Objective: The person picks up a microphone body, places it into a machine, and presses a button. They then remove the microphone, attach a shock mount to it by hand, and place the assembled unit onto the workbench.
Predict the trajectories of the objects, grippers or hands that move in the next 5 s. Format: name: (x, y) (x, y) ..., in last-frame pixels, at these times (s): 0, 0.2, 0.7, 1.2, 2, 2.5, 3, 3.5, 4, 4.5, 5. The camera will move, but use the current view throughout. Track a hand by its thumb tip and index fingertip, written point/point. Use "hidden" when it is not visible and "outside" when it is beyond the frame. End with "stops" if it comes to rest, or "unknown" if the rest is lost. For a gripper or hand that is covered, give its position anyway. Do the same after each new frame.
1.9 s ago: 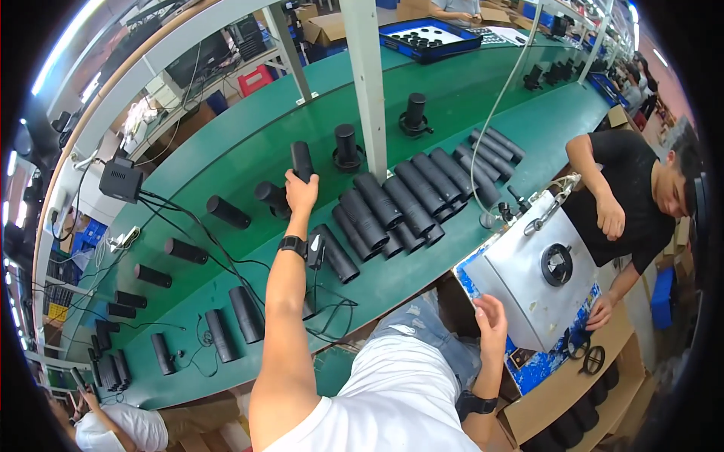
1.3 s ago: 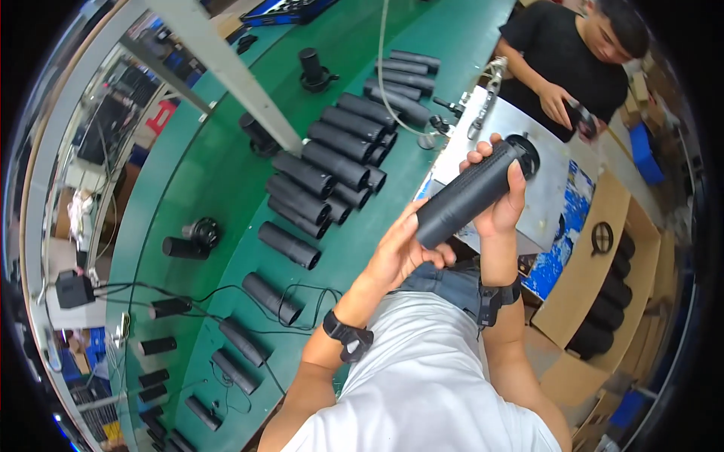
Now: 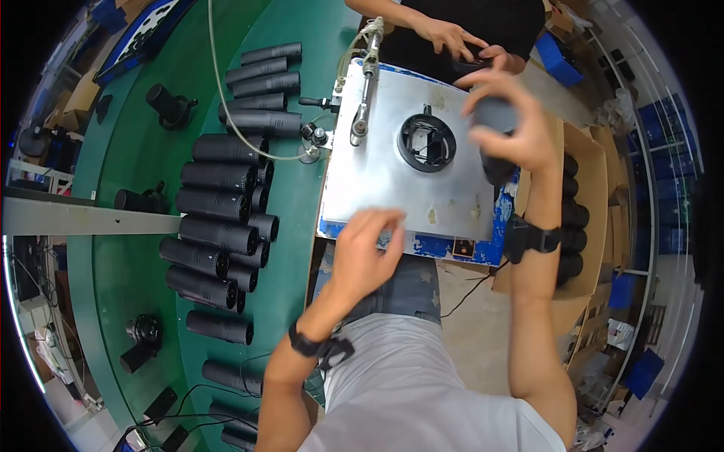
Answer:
black cylindrical microphone body: (494, 133) (472, 165) (483, 167) (499, 178) (500, 117) (441, 125) (446, 124) (443, 122) (565, 95) (456, 228) (375, 116)
black ring shock mount: (427, 142) (427, 142) (421, 140) (422, 139) (422, 144) (422, 144) (422, 144) (422, 144) (476, 98) (387, 261) (361, 194)
left hand: (400, 231)/(397, 215) (438, 171)/(426, 144) (425, 172)/(427, 162) (417, 172)/(431, 162) (411, 177)/(413, 144) (397, 176)/(394, 158) (365, 132)/(367, 120) (317, 98)/(306, 108) (373, 179)/(337, 66) (410, 307)/(339, 171) (374, 253)/(267, 131)
right hand: (480, 132)/(473, 81) (458, 174)/(433, 139) (466, 181)/(444, 152) (470, 188)/(445, 153) (517, 104)/(522, 70) (432, 122)/(435, 99) (427, 111)/(458, 102) (422, 113)/(451, 98) (608, 59)/(616, 33) (471, 358)/(491, 91) (388, 206)/(382, 67)

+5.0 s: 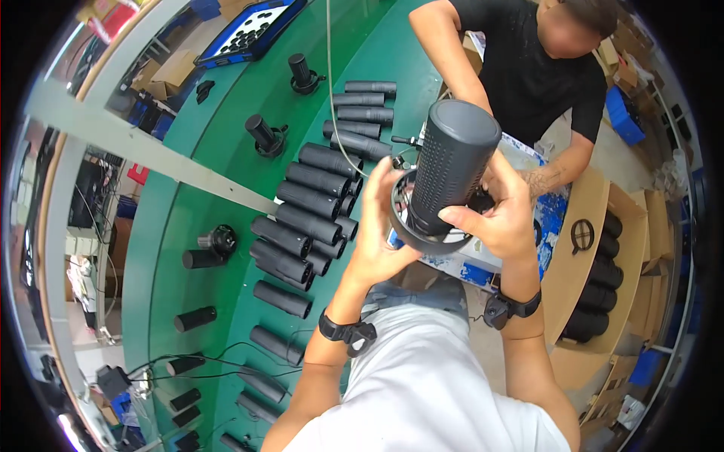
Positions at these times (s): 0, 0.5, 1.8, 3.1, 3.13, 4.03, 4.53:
black cylindrical microphone body: (449, 167) (452, 131) (490, 135) (359, 220) (348, 223) (225, 210) (233, 196)
black ring shock mount: (433, 211) (452, 185) (453, 187) hidden hidden (237, 207) (243, 197)
black cylindrical microphone body: (195, 319) (195, 319) (195, 319) (195, 319) (195, 319) (195, 319) (329, 273)
left hand: (434, 247)/(385, 160) (428, 207)/(422, 172) (466, 222)/(484, 205) (349, 271)/(299, 218) (331, 267)/(286, 227) (209, 208)/(195, 203) (262, 232)/(284, 194)
right hand: (447, 215)/(457, 140) (454, 175)/(473, 95) (478, 172)/(506, 116) (309, 272)/(297, 213) (302, 277)/(286, 217) (402, 235)/(401, 208) (359, 238)/(334, 233)

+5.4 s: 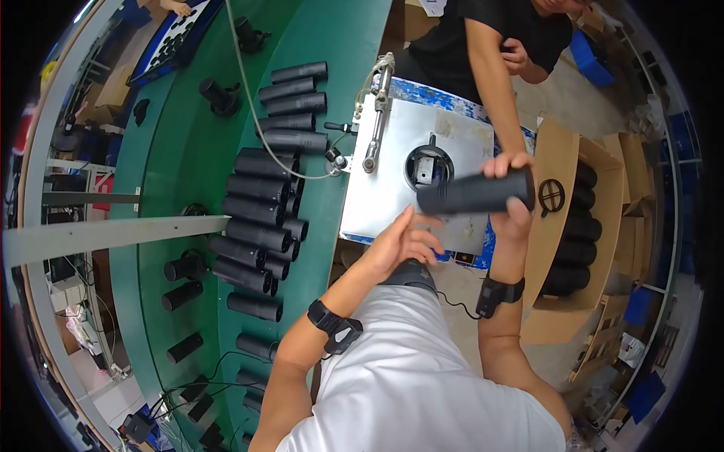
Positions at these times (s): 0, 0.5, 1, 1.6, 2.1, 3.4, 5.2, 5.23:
black cylindrical microphone body: (475, 193) (445, 160) (453, 167) (450, 164) (216, 142) (208, 104) stops
black ring shock mount: (429, 167) (429, 167) (429, 167) (422, 170) hidden (205, 116) stops
black cylindrical microphone body: (181, 296) (181, 296) (181, 296) (181, 296) (181, 296) (214, 315) (445, 164) (442, 163)
black valve lever handle: (336, 127) (336, 127) (336, 127) (329, 129) (251, 171) hidden (346, 128) (344, 128)
left hand: (411, 212)/(438, 239) (393, 235)/(404, 239) (351, 152)/(351, 145) (335, 132)/(323, 117) (238, 152)/(197, 150) (203, 308)/(196, 257) (343, 126)/(341, 119) (340, 125)/(338, 118)
right hand: (513, 209)/(515, 165) (422, 174)/(432, 145) (434, 163)/(449, 144) (445, 162)/(460, 139) (280, 227)/(271, 154) (283, 262)/(271, 240) (433, 157)/(460, 149) (430, 158)/(456, 147)

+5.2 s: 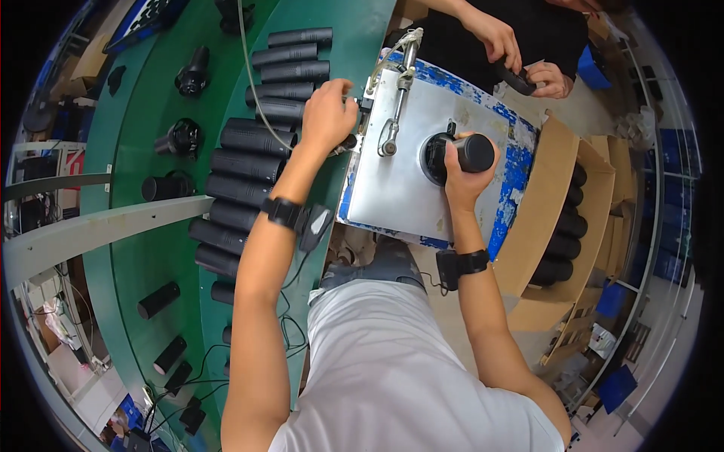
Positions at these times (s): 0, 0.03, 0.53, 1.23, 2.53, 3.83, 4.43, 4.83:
black cylindrical microphone body: (465, 155) (463, 153) (480, 157) (157, 259) (147, 205) stops
black ring shock mount: (440, 158) (440, 158) (451, 157) (169, 253) (162, 207) stops
black cylindrical microphone body: (158, 299) (158, 299) (158, 299) (158, 299) (330, 257) (463, 151) stops
left hand: (351, 99)/(347, 91) (346, 97)/(343, 89) (333, 107)/(323, 90) (161, 258)/(141, 270) (271, 268)/(260, 196) (388, 230)/(403, 233) (344, 92)/(335, 80) (333, 95)/(326, 81)
right hand: (451, 145)/(479, 140) (448, 145)/(476, 138) (489, 147)/(507, 130) (297, 322)/(259, 280) (309, 260)/(289, 265) (443, 149)/(466, 134) (447, 151)/(461, 126) (453, 150)/(470, 132)

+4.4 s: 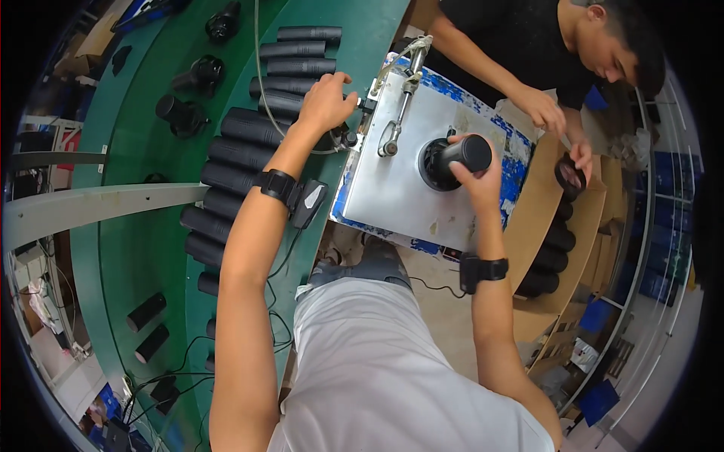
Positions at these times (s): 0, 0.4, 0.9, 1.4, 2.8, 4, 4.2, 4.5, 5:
black cylindrical microphone body: (463, 156) (467, 159) (466, 164) (481, 159) (300, 142) (337, 154) (327, 162) (335, 166) (341, 166)
black ring shock mount: (439, 165) (439, 165) (439, 165) (453, 160) (250, 263) (270, 270) (286, 276) (305, 274) (298, 270)
left hand: (350, 91)/(342, 79) (340, 93)/(333, 78) (347, 92)/(336, 78) (345, 90)/(333, 75) (258, 283)/(183, 211) (249, 330)/(184, 217) (215, 313)/(222, 207) (240, 260)/(275, 193) (248, 345)/(212, 207)
right hand: (448, 157)/(463, 134) (454, 156)/(472, 141) (451, 161)/(470, 144) (502, 157)/(503, 137) (141, 364)/(101, 193) (189, 416)/(154, 192) (208, 411)/(153, 132) (208, 421)/(161, 93) (216, 400)/(195, 83)

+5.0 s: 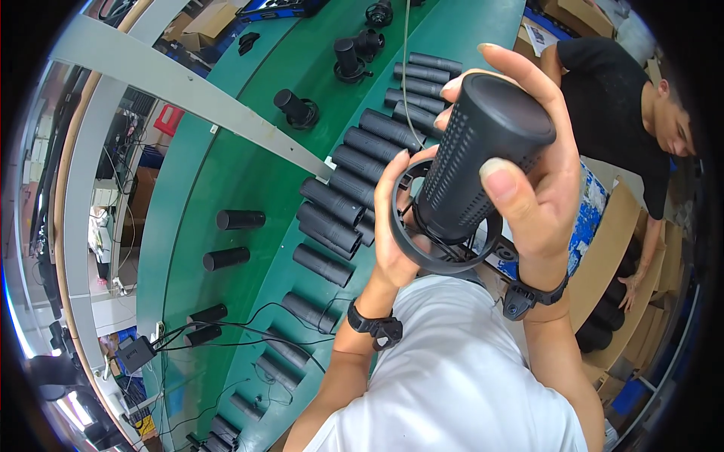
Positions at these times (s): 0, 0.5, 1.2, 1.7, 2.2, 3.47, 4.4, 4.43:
black cylindrical microphone body: (481, 156) (492, 166) (498, 175) (501, 184) (396, 209) (283, 136) stops
black ring shock mount: (446, 217) (446, 224) (448, 231) (449, 245) (399, 229) (294, 143) stops
black cylindrical microphone body: (241, 220) (241, 220) (241, 220) (241, 220) (241, 220) (262, 187) (569, 204) (572, 211)
left hand: (425, 233)/(396, 148) (422, 229)/(409, 152) (433, 237)/(423, 156) (423, 216)/(453, 171) (394, 243)/(350, 199) (253, 177)/(241, 176) (512, 217)/(516, 213) (510, 211)/(519, 221)
right hand: (495, 164)/(490, 55) (494, 192)/(515, 71) (486, 197)/(533, 91) (522, 223)/(500, 79) (384, 260)/(373, 175) (473, 213)/(476, 188) (579, 217)/(560, 181) (584, 222)/(565, 184)

